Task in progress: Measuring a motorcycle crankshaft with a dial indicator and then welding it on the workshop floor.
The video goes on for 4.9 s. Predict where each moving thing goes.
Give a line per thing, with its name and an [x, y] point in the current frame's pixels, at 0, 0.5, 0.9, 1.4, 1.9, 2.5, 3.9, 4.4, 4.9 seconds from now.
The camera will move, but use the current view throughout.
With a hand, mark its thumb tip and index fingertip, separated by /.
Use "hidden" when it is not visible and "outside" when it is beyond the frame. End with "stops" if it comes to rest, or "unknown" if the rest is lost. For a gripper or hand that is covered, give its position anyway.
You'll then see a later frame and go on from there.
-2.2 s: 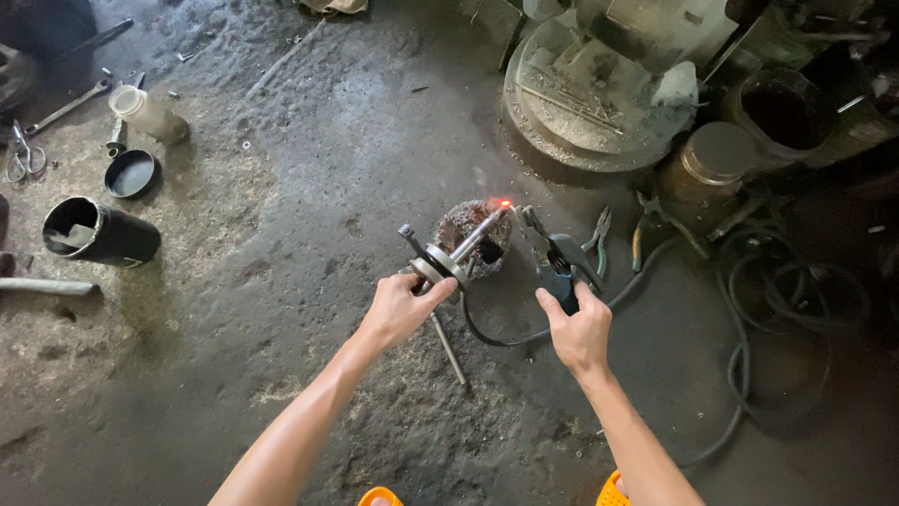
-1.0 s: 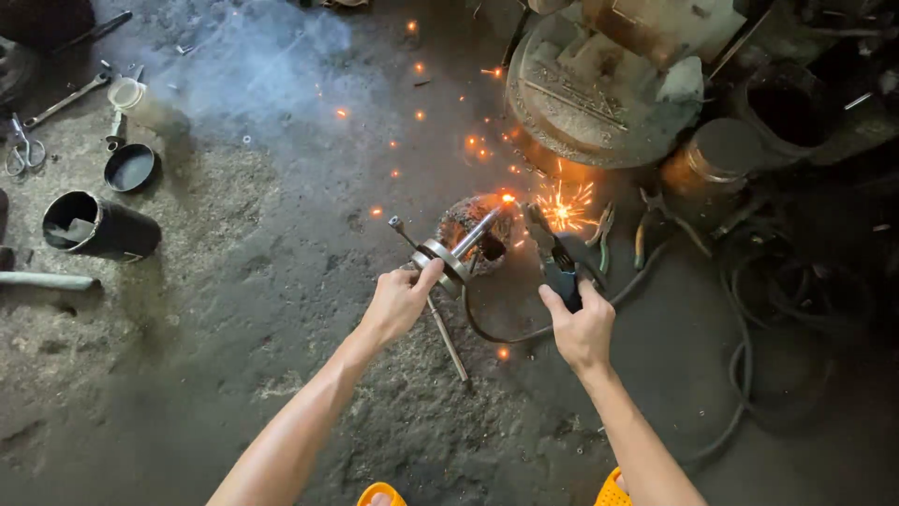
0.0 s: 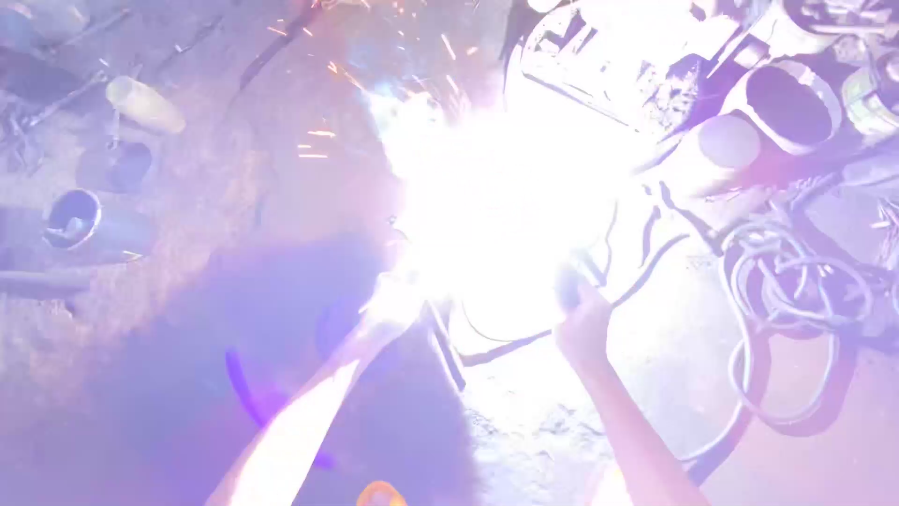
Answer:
steel motorcycle crankshaft: [438, 261] [439, 265] [404, 291] [366, 341] [381, 352] [385, 355] [393, 356] stops
blue-handled welding electrode holder: [569, 278] [680, 352] [675, 373] [607, 345] stops
metal chipping rod: [448, 347] [448, 347] [448, 347] [408, 294] [397, 285] [389, 279] [370, 287] stops
left hand: [422, 283]/[427, 275] [438, 268]/[427, 304] [420, 316]/[405, 324] [368, 344]/[382, 375] [375, 350]/[397, 379] [348, 359]/[400, 377] [359, 362]/[407, 377] [362, 360]/[409, 380] [390, 357]/[414, 387]
right hand: [552, 289]/[564, 283] [673, 381]/[698, 372] [663, 436]/[682, 414] [451, 345]/[447, 313] [419, 287]/[414, 277] [407, 279]/[403, 275] [392, 287]/[385, 292] stops

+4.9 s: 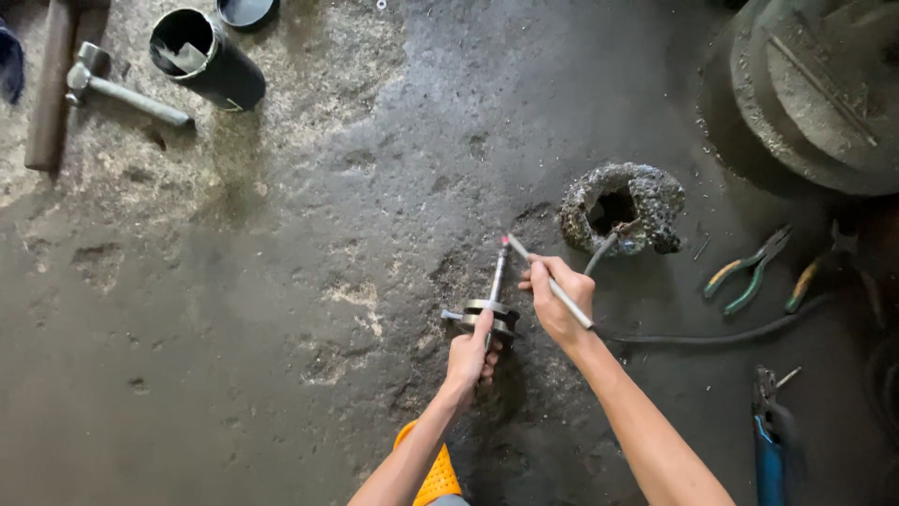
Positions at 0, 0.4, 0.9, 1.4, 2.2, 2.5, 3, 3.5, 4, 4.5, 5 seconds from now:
left hand: [487, 313]/[497, 349] [485, 315]/[496, 349] [486, 311]/[498, 346] [459, 309]/[490, 342] [450, 316]/[502, 346] [453, 309]/[502, 348] [454, 311]/[502, 349] [447, 312]/[499, 348] [455, 312]/[504, 348] [456, 310]/[499, 348] [465, 311]/[496, 348]

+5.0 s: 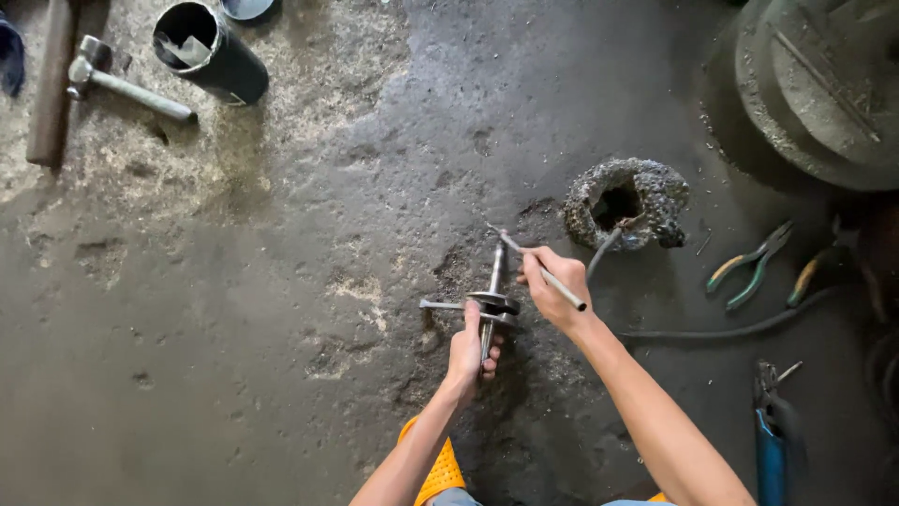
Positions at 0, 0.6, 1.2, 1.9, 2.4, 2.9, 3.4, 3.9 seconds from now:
steel motorcycle crankshaft: [490, 308] [487, 305] [489, 305] [487, 307] [487, 304] [488, 302] [485, 298] [477, 295]
metal chipping rod: [541, 270] [552, 267] [549, 271] [549, 271] [548, 273] [550, 272] [564, 270] [561, 270]
left hand: [466, 304]/[497, 341] [484, 306]/[490, 339] [506, 317]/[491, 336] [489, 309]/[495, 338] [485, 304]/[493, 337] [491, 302]/[497, 334] [495, 306]/[487, 326] [485, 297]/[481, 321]
right hand: [530, 253]/[518, 257] [541, 246]/[526, 248] [536, 250]/[524, 253] [540, 252]/[526, 253] [534, 249]/[522, 255] [538, 248]/[525, 250] [554, 248]/[540, 246] [542, 265]/[543, 248]

